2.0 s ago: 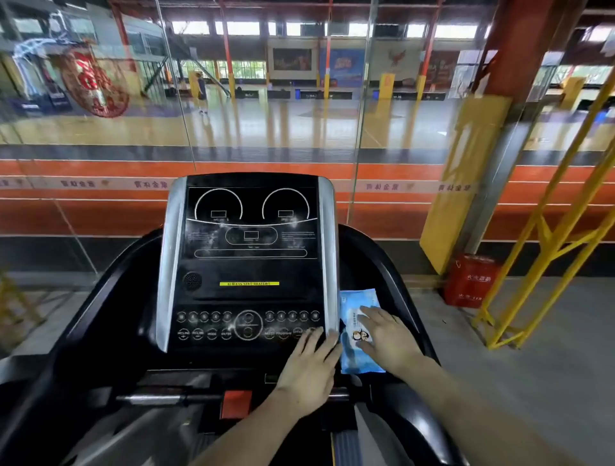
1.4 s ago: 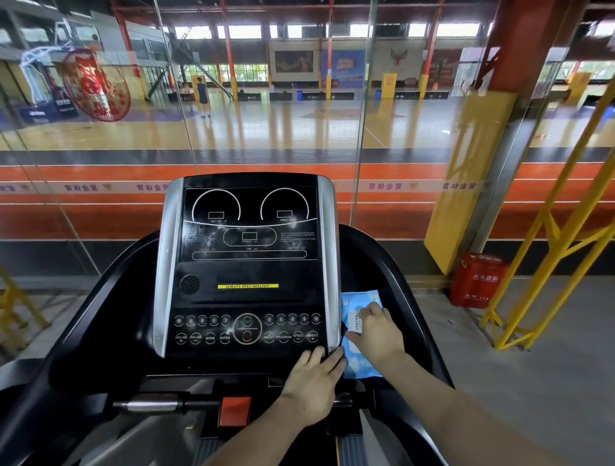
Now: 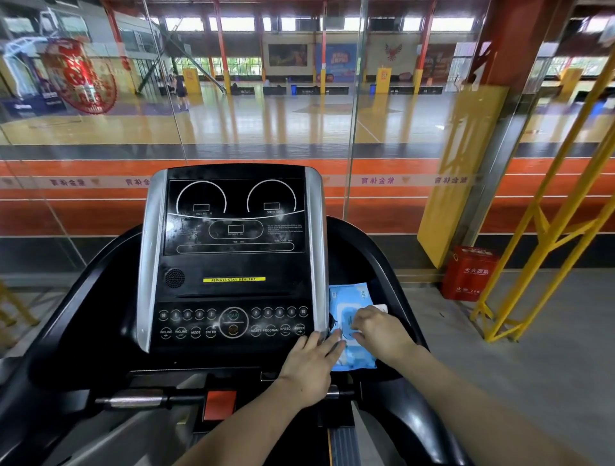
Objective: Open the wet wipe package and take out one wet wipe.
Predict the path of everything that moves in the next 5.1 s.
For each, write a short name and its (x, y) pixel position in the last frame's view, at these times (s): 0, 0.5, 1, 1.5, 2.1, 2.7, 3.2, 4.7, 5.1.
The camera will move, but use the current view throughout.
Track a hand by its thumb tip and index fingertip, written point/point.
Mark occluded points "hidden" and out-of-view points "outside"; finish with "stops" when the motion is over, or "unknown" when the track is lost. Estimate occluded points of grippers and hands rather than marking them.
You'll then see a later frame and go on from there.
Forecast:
white wet wipe: hidden hidden hidden hidden hidden hidden hidden (369, 304) (381, 319)
left hand: (324, 368)/(339, 336) (324, 368)/(339, 336) (325, 368)/(338, 337) (325, 339)/(347, 308) (321, 333)/(345, 309) (319, 348)/(338, 318) (320, 351)/(336, 321) (321, 357)/(342, 326) (333, 342)/(352, 309)
right hand: (355, 331)/(357, 329) (378, 349)/(371, 348) (368, 306)/(362, 302) (361, 301)/(361, 294) (358, 321)/(362, 330) (362, 318)/(364, 325) (371, 335)/(365, 326) (378, 274)/(375, 280) (395, 291)/(391, 295)

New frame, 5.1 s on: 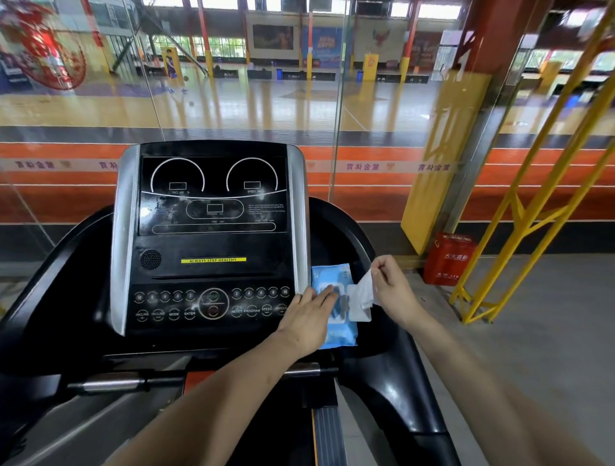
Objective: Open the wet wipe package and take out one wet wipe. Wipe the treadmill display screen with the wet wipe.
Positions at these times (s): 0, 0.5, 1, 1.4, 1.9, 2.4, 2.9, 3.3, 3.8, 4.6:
white wet wipe: (361, 296) (366, 331) (363, 334) (355, 350) (360, 341) (301, 295) (226, 262) (185, 233) (158, 212) (176, 187)
left hand: (315, 320)/(334, 287) (316, 337)/(334, 307) (310, 339)/(333, 312) (301, 346)/(313, 317) (299, 341)/(307, 315) (287, 297)/(285, 285) (212, 243)/(199, 263) (183, 214)/(174, 227) (143, 195)/(135, 207) (134, 195)/(132, 189)
right hand: (376, 269)/(372, 272) (370, 312)/(366, 293) (373, 312)/(368, 291) (344, 318)/(328, 296) (354, 311)/(333, 293) (305, 272)/(300, 263) (225, 263)/(225, 245) (192, 220)/(187, 226) (166, 186)/(166, 180) (189, 195)/(164, 176)

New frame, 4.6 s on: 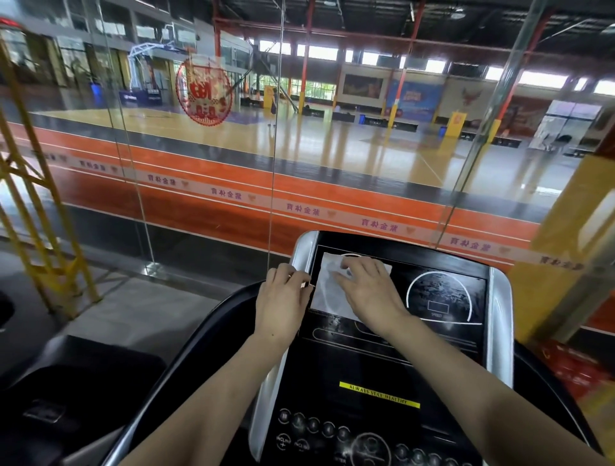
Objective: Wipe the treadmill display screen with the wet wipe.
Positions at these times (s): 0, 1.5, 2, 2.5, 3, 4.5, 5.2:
white wet wipe: (346, 286) (339, 268) (335, 274) (355, 283) (362, 277) (445, 297) (443, 292)
left hand: (305, 289)/(304, 281) (289, 309)/(292, 280) (285, 313)/(293, 283) (286, 313)/(299, 288) (293, 307)/(304, 282) (322, 308)/(324, 276) (374, 314)/(378, 285)
right hand: (357, 297)/(337, 272) (329, 282)/(321, 255) (316, 290)/(318, 259) (354, 287)/(349, 270) (364, 298)/(351, 273) (429, 301)/(433, 278) (424, 298)/(435, 273)

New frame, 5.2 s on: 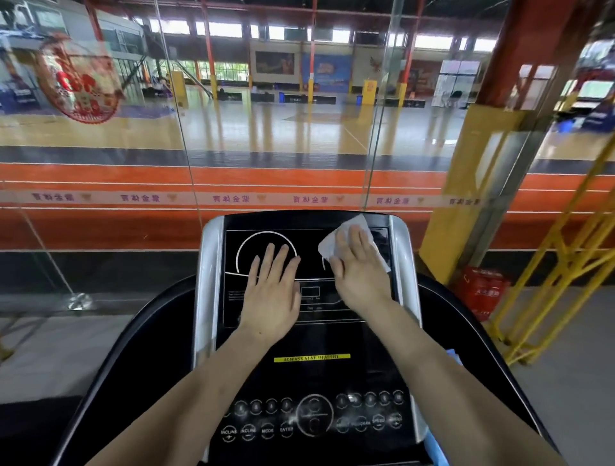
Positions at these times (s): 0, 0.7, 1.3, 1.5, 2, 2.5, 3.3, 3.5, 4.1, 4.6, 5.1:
white wet wipe: (354, 248) (378, 248) (375, 276) (373, 251) (361, 275) (355, 273) (370, 264) (364, 301) (315, 301) (329, 290) (286, 272)
left hand: (294, 285)/(294, 257) (308, 285)/(309, 259) (309, 292)/(311, 267) (309, 295)/(311, 268) (300, 305)/(302, 275) (301, 304)/(302, 277) (301, 307)/(303, 278) (295, 317)/(299, 288) (270, 329)/(270, 296) (241, 333)/(241, 301) (220, 336)/(221, 301)
right hand: (337, 258)/(345, 232) (360, 256)/(379, 233) (367, 292)/(377, 264) (365, 266)/(375, 242) (337, 288)/(357, 260) (334, 288)/(350, 258) (351, 275)/(371, 250) (345, 315)/(361, 285) (297, 321)/(307, 287) (314, 304)/(324, 273) (271, 291)/(278, 258)

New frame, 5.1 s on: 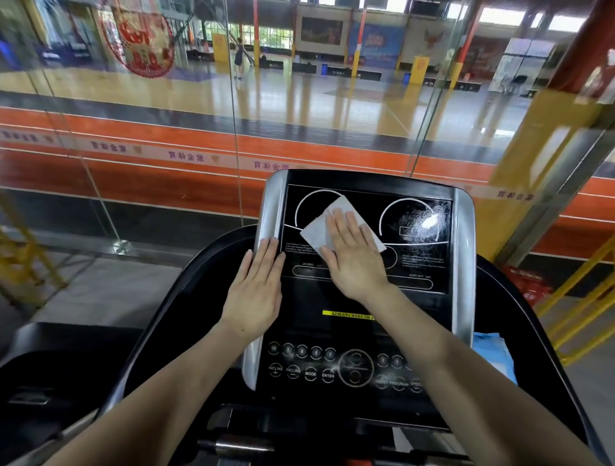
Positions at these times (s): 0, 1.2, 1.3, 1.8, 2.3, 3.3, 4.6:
white wet wipe: (342, 232) (302, 255) (306, 224) (333, 281) (353, 285) (399, 294) (422, 264)
left hand: (275, 282)/(278, 251) (257, 275)/(263, 243) (255, 273)/(262, 243) (257, 277)/(262, 242) (256, 288)/(265, 253) (290, 295)/(293, 262) (372, 290)/(367, 258)
right hand: (327, 247)/(335, 217) (297, 268)/(287, 244) (295, 238)/(289, 216) (329, 293)/(320, 270) (350, 296)/(341, 272) (385, 301)/(398, 279) (410, 287)/(410, 253)

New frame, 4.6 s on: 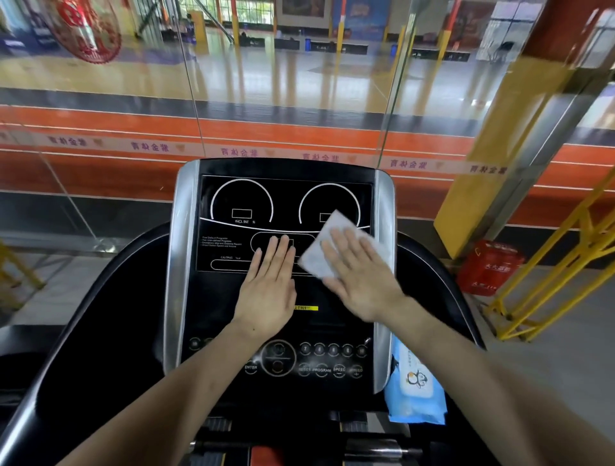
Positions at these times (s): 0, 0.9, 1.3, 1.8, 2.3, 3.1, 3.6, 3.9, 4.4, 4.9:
white wet wipe: (341, 250) (346, 204) (325, 204) (221, 193) (235, 266) (338, 200) (337, 289) (304, 293) (307, 322) (354, 292)
left hand: (289, 279)/(286, 247) (288, 263)/(284, 231) (257, 256)/(254, 223) (179, 263)/(174, 229) (190, 281)/(184, 250) (259, 287)/(256, 254) (265, 322)/(265, 290) (250, 327)/(250, 294) (243, 332)/(245, 299) (263, 330)/(268, 300)
right hand: (329, 274)/(331, 239) (319, 217)/(350, 191) (299, 212)/(321, 184) (203, 214)/(210, 181) (226, 287)/(221, 255) (321, 212)/(331, 183) (335, 305)/(333, 276) (295, 303)/(294, 280) (309, 308)/(318, 279) (361, 281)/(361, 275)

